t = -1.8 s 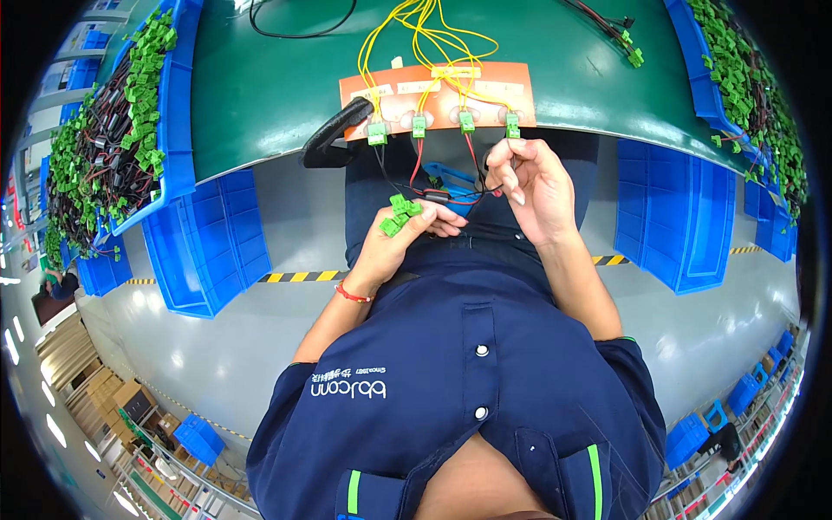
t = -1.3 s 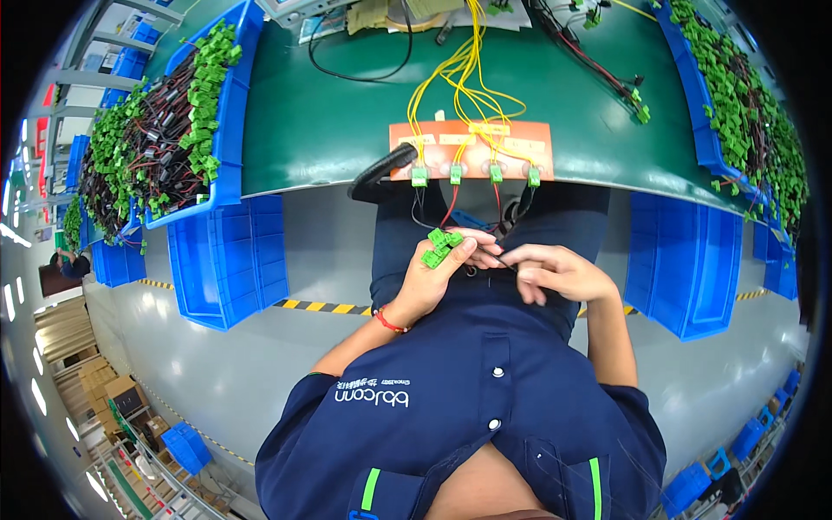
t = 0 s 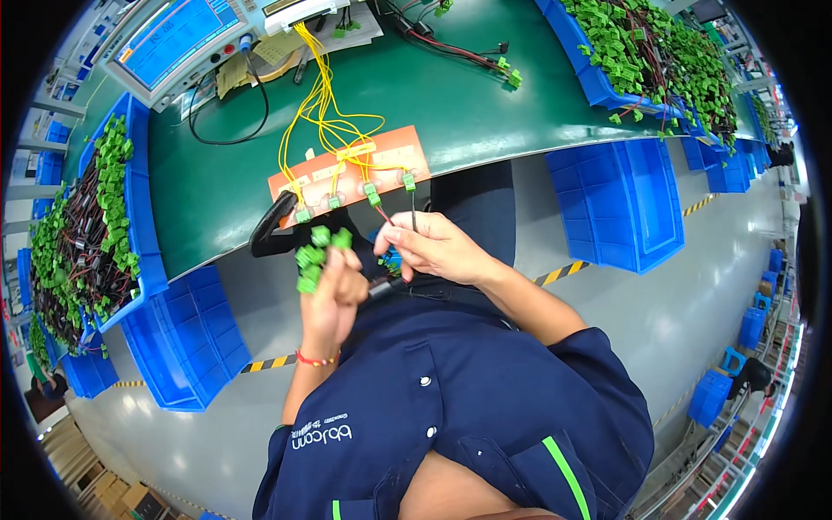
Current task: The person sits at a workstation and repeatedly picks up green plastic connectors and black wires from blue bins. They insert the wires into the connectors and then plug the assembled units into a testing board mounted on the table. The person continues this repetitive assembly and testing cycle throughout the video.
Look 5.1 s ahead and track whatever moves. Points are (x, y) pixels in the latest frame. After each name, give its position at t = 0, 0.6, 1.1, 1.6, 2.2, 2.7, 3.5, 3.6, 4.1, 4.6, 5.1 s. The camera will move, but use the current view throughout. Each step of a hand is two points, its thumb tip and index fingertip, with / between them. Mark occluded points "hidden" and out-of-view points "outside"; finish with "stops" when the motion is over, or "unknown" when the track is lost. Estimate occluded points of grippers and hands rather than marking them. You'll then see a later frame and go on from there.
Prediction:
bundle of wire harnesses with green connectors: (318, 257) (317, 272) (312, 276) (317, 271) (324, 255) (321, 247) (321, 246) (321, 246) (319, 238) (299, 262) (290, 247)
red and black wire harness with green connectors: hidden hidden (688, 87) (655, 168) (363, 261) (377, 266) (370, 260) (370, 259) (363, 252) (347, 258) (345, 264)
left hand: (332, 253)/(356, 261) (337, 268)/(357, 268) (335, 267)/(352, 262) (340, 260)/(360, 248) (346, 247)/(361, 235) (345, 233)/(361, 227) (341, 228)/(358, 219) (341, 227)/(359, 218) (338, 219)/(351, 211) (321, 240)/(338, 236) (313, 227)/(330, 224)
right hand: (393, 230)/(383, 250) (665, 44)/(663, 39) (709, 39)/(702, 43) (687, 117)/(685, 109) (375, 284)/(384, 266) (391, 245)/(384, 240) (388, 273)/(390, 272) (386, 272)/(389, 272) (376, 260)/(380, 257) (358, 293)/(345, 268) (365, 289)/(358, 313)

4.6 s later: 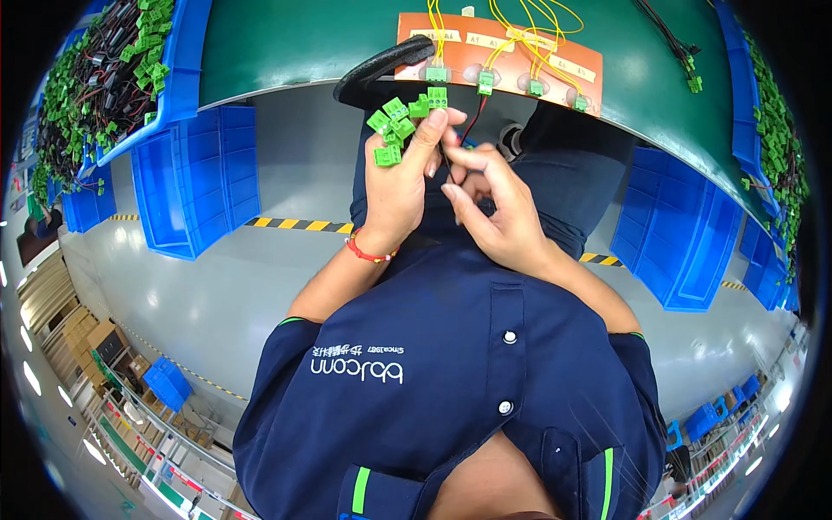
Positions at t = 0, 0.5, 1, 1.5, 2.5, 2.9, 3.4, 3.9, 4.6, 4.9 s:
bundle of wire harnesses with green connectors: (395, 127) (389, 105) (427, 156) (431, 161) (437, 165) (436, 159) (393, 155) (440, 194) (456, 189) (455, 172)
red and black wire harness with green connectors: (458, 148) (452, 153) (454, 163) (470, 172) (472, 178) (473, 170) (466, 170) (474, 154) (489, 167) (480, 152)
left hand: (438, 113)/(458, 118) (434, 93)/(453, 100) (464, 188)/(476, 177) (470, 185)/(473, 179) (480, 195)/(482, 180) (477, 187)/(482, 169) (415, 149)/(434, 157) (475, 207)/(487, 211) (487, 217)/(497, 217) (487, 197)/(495, 202)
right hand: (449, 194)/(448, 158) (460, 193)/(434, 215) (494, 145)/(469, 145) (535, 132)/(500, 128) (575, 140)/(547, 124) (565, 140)/(536, 128) (543, 117)/(509, 123) (546, 121)/(526, 105) (577, 126)/(552, 124) (537, 191)/(522, 186)

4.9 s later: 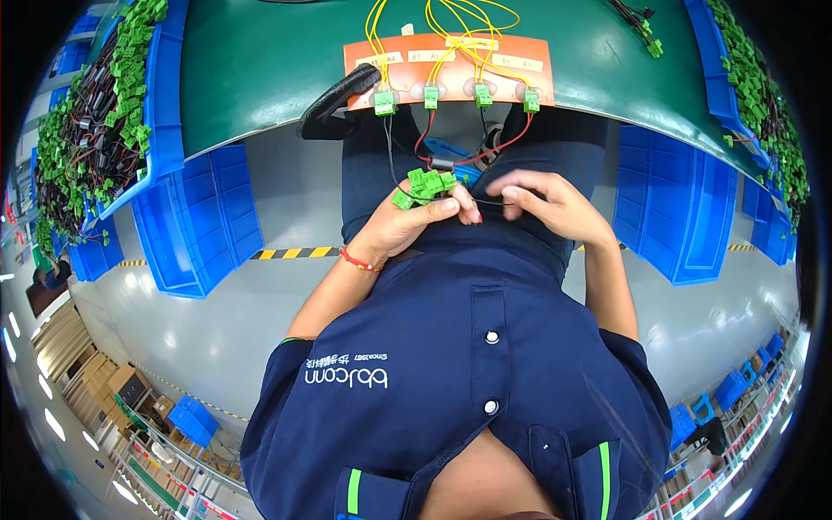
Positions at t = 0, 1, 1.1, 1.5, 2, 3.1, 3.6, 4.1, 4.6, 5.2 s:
bundle of wire harnesses with green connectors: (424, 187) (339, 187) (353, 217) (443, 130) (443, 140) (439, 177) (490, 134) (487, 130) (487, 135) (479, 154)
red and black wire harness with green connectors: (442, 164) (442, 158) (442, 158) (491, 144) (494, 156) (453, 145) (440, 151) (445, 150) (445, 149) (439, 145)
left hand: (458, 206)/(468, 209) (354, 165)/(374, 158) (381, 190)/(401, 178) (478, 118)/(499, 118) (477, 134)/(492, 151) (475, 164)/(487, 175) (528, 131)/(537, 141) (524, 128)/(539, 142) (524, 127)/(542, 142) (505, 143)/(515, 128)
right hand: (510, 191)/(496, 188) (554, 163)/(536, 163) (547, 160)/(532, 161) (537, 135)/(521, 132) (528, 126)/(516, 136) (503, 118)/(485, 115) (555, 148)/(540, 149) (552, 148)/(538, 150) (547, 148)/(534, 151) (555, 146)/(542, 146)

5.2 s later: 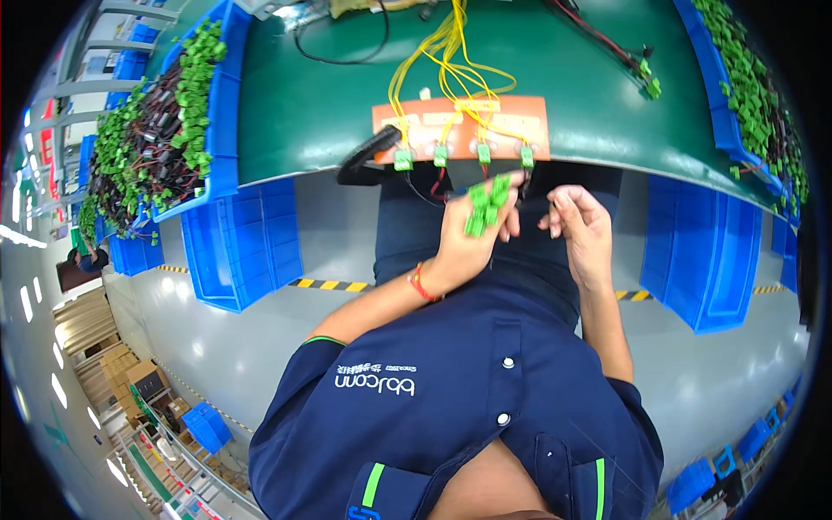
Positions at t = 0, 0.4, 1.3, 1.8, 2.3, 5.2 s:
bundle of wire harnesses with green connectors: (487, 204) (376, 195) (153, 319) (69, 287) (75, 145) hidden
left hand: (510, 194)/(521, 180) (394, 178)/(417, 169) (142, 312)/(156, 296) (62, 275)/(52, 257) (87, 129)/(62, 129) (574, 398)/(603, 383)
right hand: (560, 195)/(549, 196) (521, 189)/(509, 168) (624, 393)/(709, 199) unknown

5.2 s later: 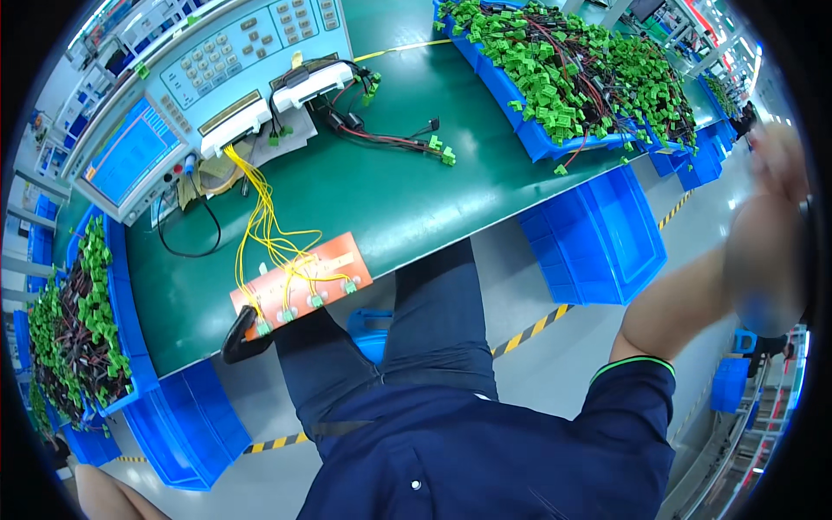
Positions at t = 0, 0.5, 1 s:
red and black wire harness with green connectors: hidden (566, 52) (620, 51)
left hand: (417, 473)/(428, 457) outside outside

